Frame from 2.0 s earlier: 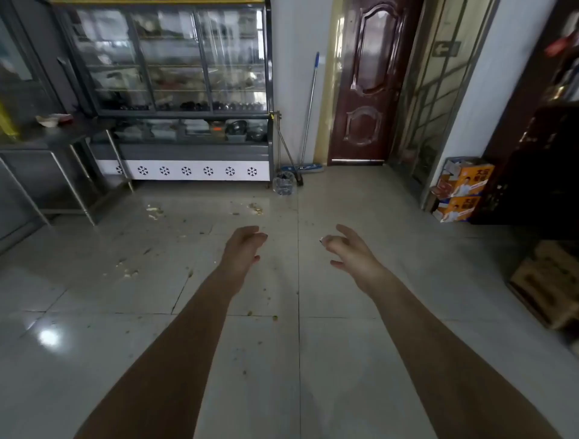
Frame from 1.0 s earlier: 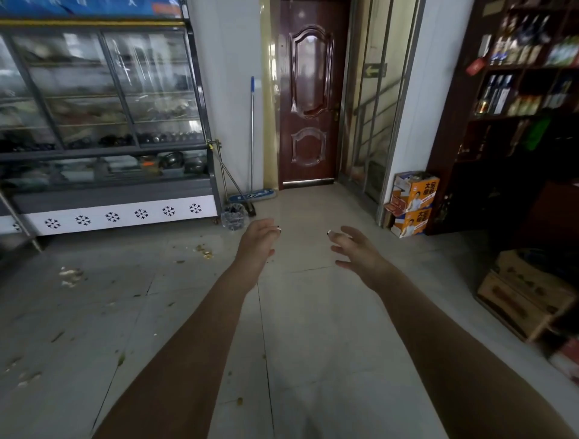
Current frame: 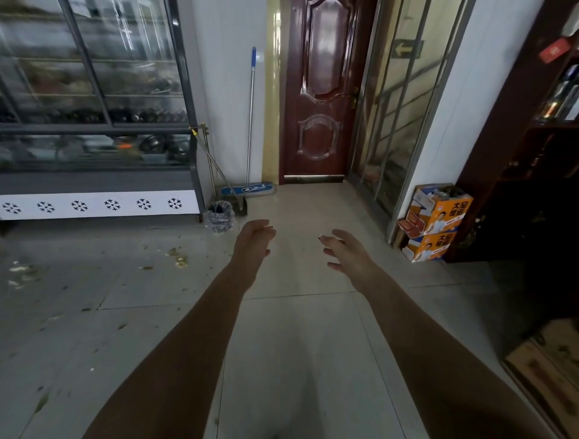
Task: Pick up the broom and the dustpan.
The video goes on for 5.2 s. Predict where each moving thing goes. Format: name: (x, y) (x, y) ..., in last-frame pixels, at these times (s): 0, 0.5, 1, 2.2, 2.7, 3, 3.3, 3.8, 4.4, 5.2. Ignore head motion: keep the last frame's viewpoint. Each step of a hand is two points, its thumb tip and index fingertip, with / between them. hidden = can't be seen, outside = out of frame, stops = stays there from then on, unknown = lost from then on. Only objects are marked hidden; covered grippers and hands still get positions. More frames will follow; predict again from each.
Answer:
left hand: (272, 231)/(271, 222) (268, 177)/(266, 173) (274, 150)/(271, 148) (260, 120)/(259, 119) (257, 115)/(255, 115) (252, 115)/(250, 115) (242, 116)/(240, 115) (217, 121)/(214, 121) (205, 130)/(202, 132) (203, 139)/(200, 139)
right hand: (319, 236)/(329, 230) (299, 181)/(310, 179) (299, 154)/(306, 154) (276, 121)/(279, 122) (271, 116)/(272, 117) (267, 108)/(266, 111) (253, 117)/(253, 118) (225, 117)/(224, 118) (210, 127)/(208, 132) (202, 144)/(200, 148)

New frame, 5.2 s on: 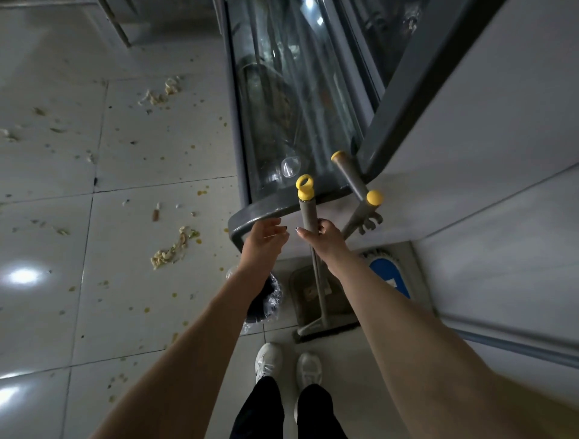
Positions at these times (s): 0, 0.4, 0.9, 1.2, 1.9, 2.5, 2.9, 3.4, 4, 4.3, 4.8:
grey broom with yellow loop tip: (318, 272) (315, 279) (341, 302) (364, 297) (393, 290) (390, 296) (389, 298) (408, 306) (455, 343) (478, 370) outside
grey long-handled dustpan: (317, 291) (317, 291) (317, 291) (317, 291) (347, 295) (339, 304) (334, 310) (329, 327) (354, 415) outside outside
left hand: (286, 233)/(281, 220) (282, 240)/(279, 226) (311, 236)/(312, 224) (362, 225)/(353, 204) (362, 214)/(367, 196) (342, 243)/(347, 226) (334, 263)/(354, 236) (368, 278)/(375, 259) (417, 316)/(431, 297) (456, 388)/(468, 354) outside
right hand: (296, 226)/(309, 220) (293, 239)/(304, 233) (339, 265)/(345, 266) (382, 260)/(385, 267) (414, 245)/(418, 255) (413, 250)/(414, 262) (409, 254)/(412, 270) (427, 260)/(444, 281) (510, 300)/(524, 325) (577, 367)/outside outside

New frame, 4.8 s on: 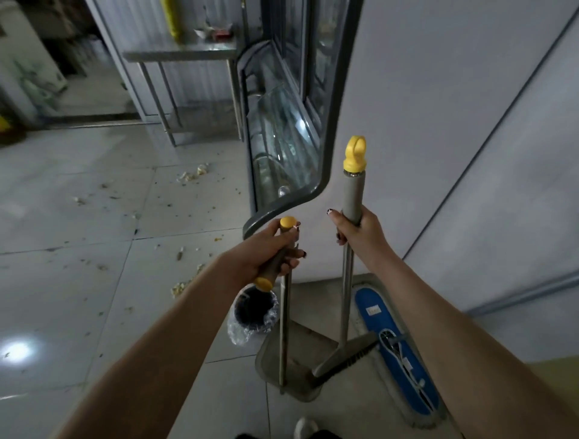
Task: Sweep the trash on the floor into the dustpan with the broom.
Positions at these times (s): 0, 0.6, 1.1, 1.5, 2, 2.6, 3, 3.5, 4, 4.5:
grey broom with yellow loop tip: (347, 270) (197, 343) (28, 395) outside outside outside outside outside outside outside
grey long-handled dustpan: (288, 346) outside outside outside outside outside outside outside outside outside
left hand: (300, 231)/(301, 226) (117, 301)/(136, 290) outside outside outside outside outside outside outside outside
right hand: (328, 211)/(337, 218) (159, 262)/(177, 264) outside outside outside outside outside outside outside outside

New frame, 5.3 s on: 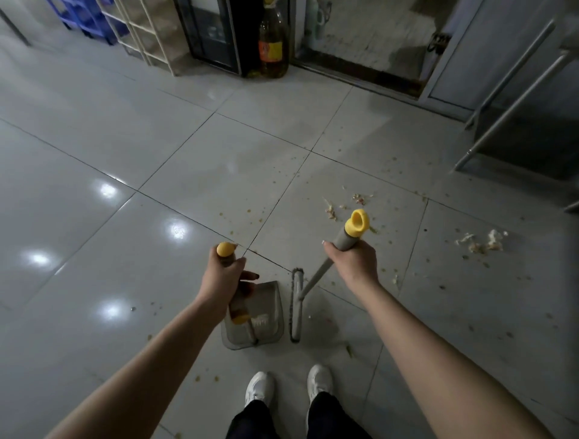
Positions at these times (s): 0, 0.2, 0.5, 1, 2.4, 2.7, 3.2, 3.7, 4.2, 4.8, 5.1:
grey broom with yellow loop tip: (323, 270) (326, 269) (326, 275) (315, 272) (315, 271) (312, 267) (309, 303) (315, 301) (312, 296) (402, 341) (385, 335)
grey long-handled dustpan: (254, 312) (261, 310) (254, 302) (247, 292) (225, 284) (225, 297) (232, 292) (230, 291) (260, 287) (317, 316) (323, 315)
left hand: (243, 256)/(238, 249) (237, 256)/(230, 249) (235, 254)/(230, 248) (233, 254)/(227, 247) (205, 238)/(198, 231) (211, 247)/(206, 237) (225, 246)/(220, 237) (224, 246)/(219, 236) (253, 258)/(251, 247) (347, 309)/(354, 296) (350, 314)/(361, 304)
right hand: (324, 240)/(338, 257) (329, 243)/(338, 260) (334, 258)/(340, 264) (324, 263)/(323, 255) (327, 277)/(328, 277) (326, 257)/(314, 271) (326, 322)/(330, 323) (332, 322)/(344, 319) (329, 309)/(336, 312) (434, 362)/(443, 370) (416, 356)/(425, 363)

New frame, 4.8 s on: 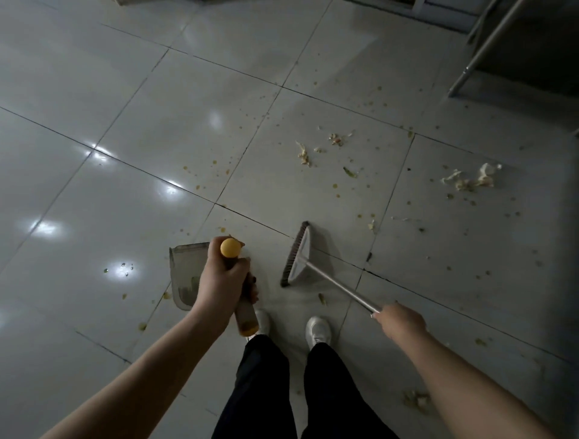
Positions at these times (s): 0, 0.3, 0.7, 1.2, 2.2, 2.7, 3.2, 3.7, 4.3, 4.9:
grey broom with yellow loop tip: (346, 290) (324, 285) (321, 283) (335, 295) (362, 307) (420, 314) (407, 245) (354, 145) (318, 78) (320, 83)
grey long-handled dustpan: (192, 274) (194, 273) (194, 254) (179, 250) (271, 254) (310, 255) (299, 185) (236, 78) (232, 7) outside
left hand: (241, 263)/(241, 248) (240, 269)/(242, 257) (244, 256)/(248, 242) (232, 242)/(238, 226) (280, 213)/(288, 199) (320, 211)/(329, 199) (302, 134)/(311, 117) (243, 38)/(245, 22) outside outside
right hand: (374, 310)/(386, 317) (352, 305)/(365, 311) (343, 294)/(353, 299) (364, 316)/(378, 329) (383, 329)/(396, 340) (450, 339)/(459, 348) (430, 261)/(442, 277) (372, 149)/(381, 159) (332, 79)/(341, 86) (339, 83)/(346, 93)

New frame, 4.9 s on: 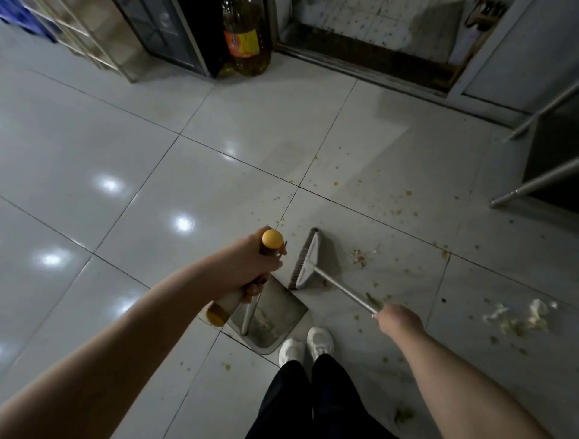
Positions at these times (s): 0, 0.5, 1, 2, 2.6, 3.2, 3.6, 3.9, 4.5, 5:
grey broom with yellow loop tip: (351, 294) (370, 314) (371, 332) (386, 329) (386, 326) (460, 382) (425, 357) (453, 395) (429, 331) (389, 286)
grey long-handled dustpan: (263, 313) (264, 326) (272, 337) (365, 350) (395, 353) (457, 375) (463, 388) (445, 393) (422, 351) (392, 270)
left hand: (278, 263)/(281, 256) (287, 270)/(288, 268) (294, 280)/(299, 276) (360, 299)/(363, 292) (388, 302)/(395, 298) (463, 312)/(470, 310) (470, 312)/(469, 304) (460, 318)/(453, 309) (429, 274)/(435, 269) (395, 214)/(400, 212)
right hand: (377, 311)/(385, 313) (397, 336)/(406, 356) (393, 365)/(403, 375) (386, 346)/(392, 370) (384, 333)/(390, 358) (467, 407)/outside (426, 370)/(437, 401) (461, 418)/outside (434, 347)/(446, 376) (398, 298)/(399, 321)

